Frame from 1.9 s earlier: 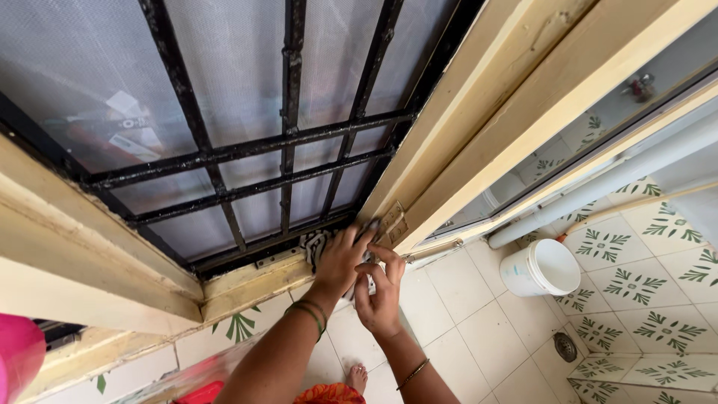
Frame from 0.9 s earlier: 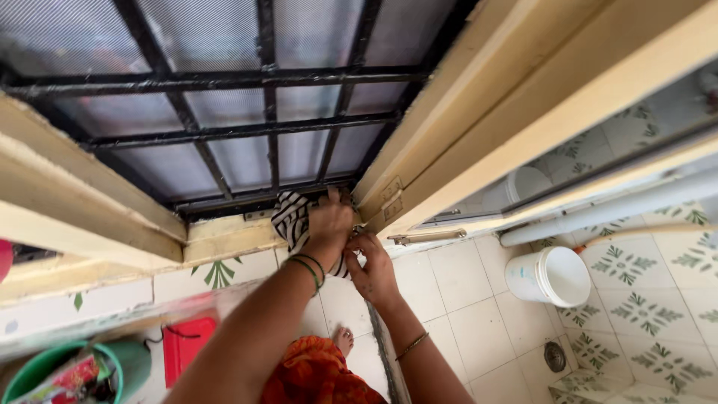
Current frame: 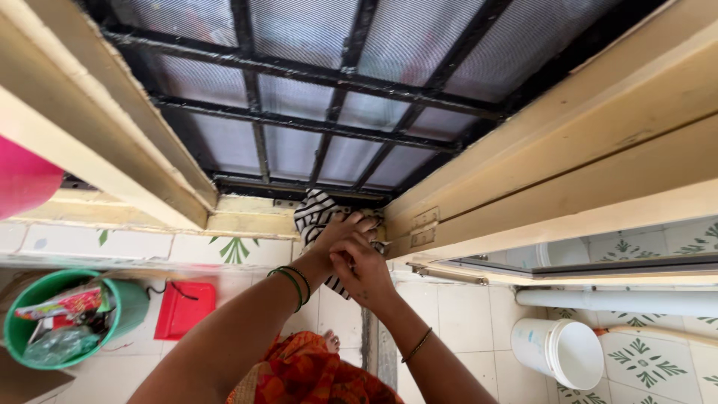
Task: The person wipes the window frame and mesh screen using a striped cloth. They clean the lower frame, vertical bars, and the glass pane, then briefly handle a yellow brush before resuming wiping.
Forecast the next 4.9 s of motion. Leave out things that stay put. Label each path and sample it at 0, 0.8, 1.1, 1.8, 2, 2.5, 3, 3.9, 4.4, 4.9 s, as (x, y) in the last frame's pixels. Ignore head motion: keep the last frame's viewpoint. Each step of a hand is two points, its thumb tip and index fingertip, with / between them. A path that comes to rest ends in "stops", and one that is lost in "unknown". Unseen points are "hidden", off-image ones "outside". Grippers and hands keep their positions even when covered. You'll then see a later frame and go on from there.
black and white striped cloth: (317, 219) (258, 247) (274, 237) (289, 252) (326, 258) outside (453, 254) (529, 312) (549, 314) outside
cream window shutter with dark glass pane: (611, 247) (611, 247) (611, 247) (611, 247) (611, 247) (611, 247) outside outside outside outside
left hand: (365, 253)/(370, 237) (264, 214)/(266, 203) (271, 212)/(274, 181) (274, 265)/(269, 234) (303, 277)/(304, 237) (559, 360)/(584, 285) outside outside outside outside
right hand: (335, 256)/(334, 251) (263, 226)/(264, 216) (289, 210)/(291, 191) (306, 230)/(299, 214) (355, 243)/(352, 232) outside (491, 195)/(524, 171) (588, 245)/(593, 210) (677, 168)/outside unknown

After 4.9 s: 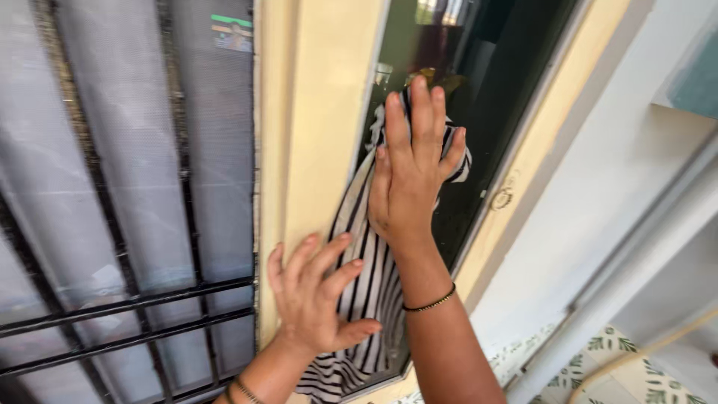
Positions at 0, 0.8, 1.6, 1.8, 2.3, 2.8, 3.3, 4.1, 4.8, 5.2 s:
black and white striped cloth: (370, 258) (461, 287) (430, 377) (459, 301) (386, 322) (361, 376) (425, 317) (481, 334) (420, 383) (410, 376)
cream window shutter with dark glass pane: (471, 101) (491, 140) (466, 169) (444, 161) (392, 176) (403, 179) (456, 169) (505, 175) (427, 211) (418, 222)
left hand: (379, 321)/(354, 257) (443, 297)/(437, 287) (448, 307)/(436, 302) (429, 297)/(415, 292) (369, 334)/(311, 258) (353, 329)/(324, 267) (408, 342)/(390, 320) (461, 359)/(453, 343) (406, 348)/(369, 293) (393, 315)/(371, 291)
right hand: (389, 146)/(395, 97) (536, 190)/(571, 167) (481, 294)/(506, 273) (512, 202)/(550, 182) (325, 266)/(328, 247) (334, 325)/(330, 317) (498, 238)/(527, 222) (527, 248)/(552, 226) (364, 383)/(361, 372) (409, 317)/(418, 294)

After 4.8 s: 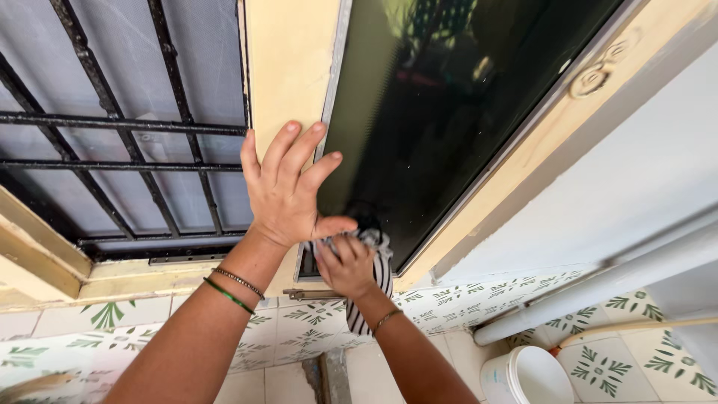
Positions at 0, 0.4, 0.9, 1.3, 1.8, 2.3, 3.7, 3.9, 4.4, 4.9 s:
black and white striped cloth: (376, 269) (366, 259) (339, 270) (317, 300) (269, 325) (314, 268) (333, 299) (320, 297) (360, 258) (346, 295)
cream window shutter with dark glass pane: (443, 95) (425, 110) (376, 140) (358, 150) (361, 172) (391, 154) (412, 138) (417, 138) (402, 147) (393, 163)
left hand: (358, 222)/(335, 154) (358, 188)/(341, 156) (323, 185)/(322, 171) (310, 185)/(311, 175) (304, 198)/(302, 174) (298, 236)/(293, 193) (330, 263)/(302, 218) (328, 260)/(306, 221) (275, 241)/(297, 232) (277, 246)/(295, 232)
right hand: (321, 255)/(319, 243) (384, 205)/(400, 183) (401, 216)/(429, 221) (357, 257)/(369, 262) (299, 282)/(309, 280) (321, 211)/(322, 198) (328, 265)/(326, 255) (338, 271)/(335, 264) (388, 243)/(393, 227) (311, 290)/(313, 279)

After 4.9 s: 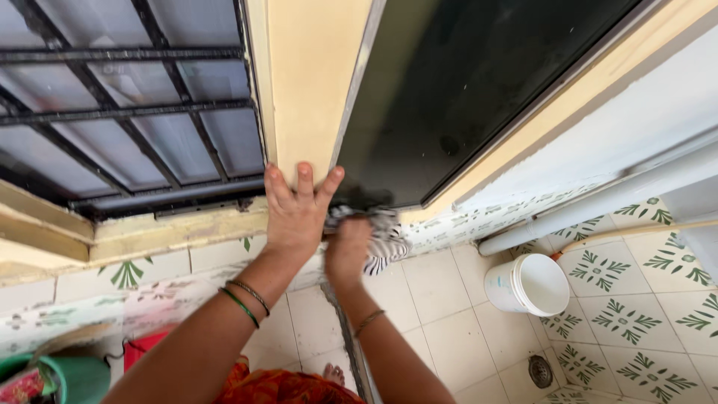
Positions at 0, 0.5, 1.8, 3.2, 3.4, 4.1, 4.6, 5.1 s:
black and white striped cloth: (379, 236) (336, 259) (393, 243) (528, 163) (533, 150) (428, 231) (391, 257) (346, 252)
cream window shutter with dark glass pane: (460, 79) (463, 74) (463, 65) (490, 55) (469, 83) (446, 111) stops
left hand: (304, 184)/(337, 169) (292, 194)/(336, 173) (370, 220)/(358, 177) (475, 215)/(467, 179) (490, 227)/(467, 202) (411, 262)/(396, 251) (366, 266)/(358, 253) (348, 268)/(342, 257)
right hand: (339, 231)/(342, 220) (362, 219)/(360, 205) (412, 220)/(404, 213) (614, 87)/(654, 65) (646, 43)/(680, 34) (463, 185)/(504, 180) (424, 232)/(431, 211) (357, 236)/(358, 227)

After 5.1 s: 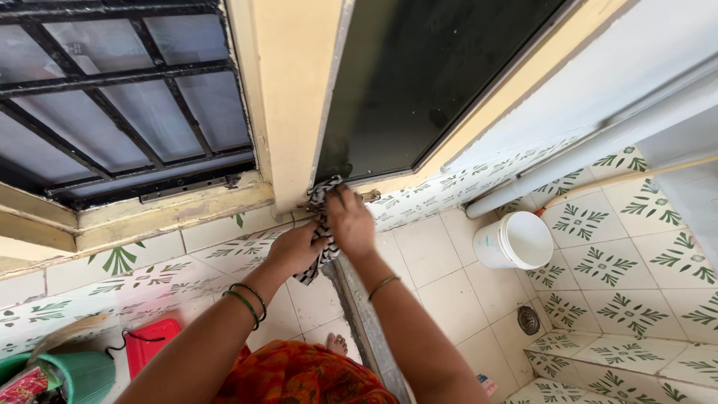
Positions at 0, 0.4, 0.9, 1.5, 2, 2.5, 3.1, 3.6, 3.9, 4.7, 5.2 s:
black and white striped cloth: (323, 224) (347, 227) (251, 159) (313, 205) (300, 218) (316, 225) (434, 214) (437, 212) (445, 257) (228, 363) outside
cream window shutter with dark glass pane: (426, 67) (426, 67) (396, 3) (436, 41) (392, 60) (378, 68) (390, 66) (401, 51) (429, 60) (144, 49) outside
left hand: (327, 241)/(320, 229) (306, 245)/(294, 243) (247, 162)/(229, 153) (287, 224)/(283, 216) (304, 231)/(296, 220) (304, 211)/(310, 215) (362, 212)/(344, 215) (390, 225)/(377, 219) (419, 245)/(406, 235) (74, 316)/(43, 286) outside
right hand: (333, 206)/(334, 197) (389, 184)/(391, 174) (250, 151)/(241, 133) (293, 222)/(283, 210) (315, 210)/(308, 198) (323, 208)/(318, 190) (457, 186)/(451, 175) (475, 175)/(468, 160) (470, 216)/(453, 207) (261, 302)/(247, 299) unknown

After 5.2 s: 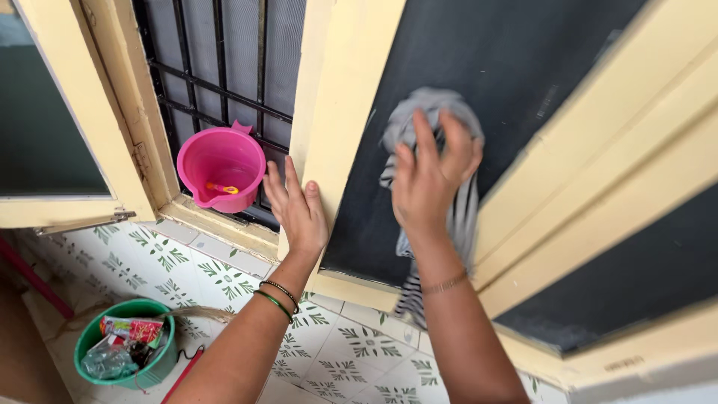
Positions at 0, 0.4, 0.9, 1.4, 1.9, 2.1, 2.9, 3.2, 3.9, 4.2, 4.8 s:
black and white striped cloth: (443, 191) (392, 251) (436, 156) (392, 232) (433, 162) (427, 159) (419, 238) (453, 196) (450, 180) (402, 238) (372, 191)
cream window shutter with dark glass pane: (477, 101) (479, 82) (506, 70) (504, 88) (544, 79) (518, 81) (500, 112) (510, 97) (507, 91) (488, 113) (473, 117)
left hand: (312, 183)/(287, 159) (317, 173)/(295, 145) (327, 166)/(313, 137) (368, 165)/(358, 136) (376, 157)/(375, 136) (406, 164)/(411, 143) (429, 184)/(433, 181) (419, 190)/(426, 181) (406, 199)/(417, 177) (410, 185)/(409, 180) (362, 141)/(354, 114)
right hand: (403, 157)/(416, 130) (352, 234)/(349, 205) (430, 112)/(451, 82) (372, 202)/(381, 183) (424, 106)/(443, 76) (410, 113)/(428, 87) (413, 214)/(447, 209) (455, 163)/(495, 154) (466, 145)/(502, 136) (412, 207)/(444, 205) (386, 146)/(406, 136)

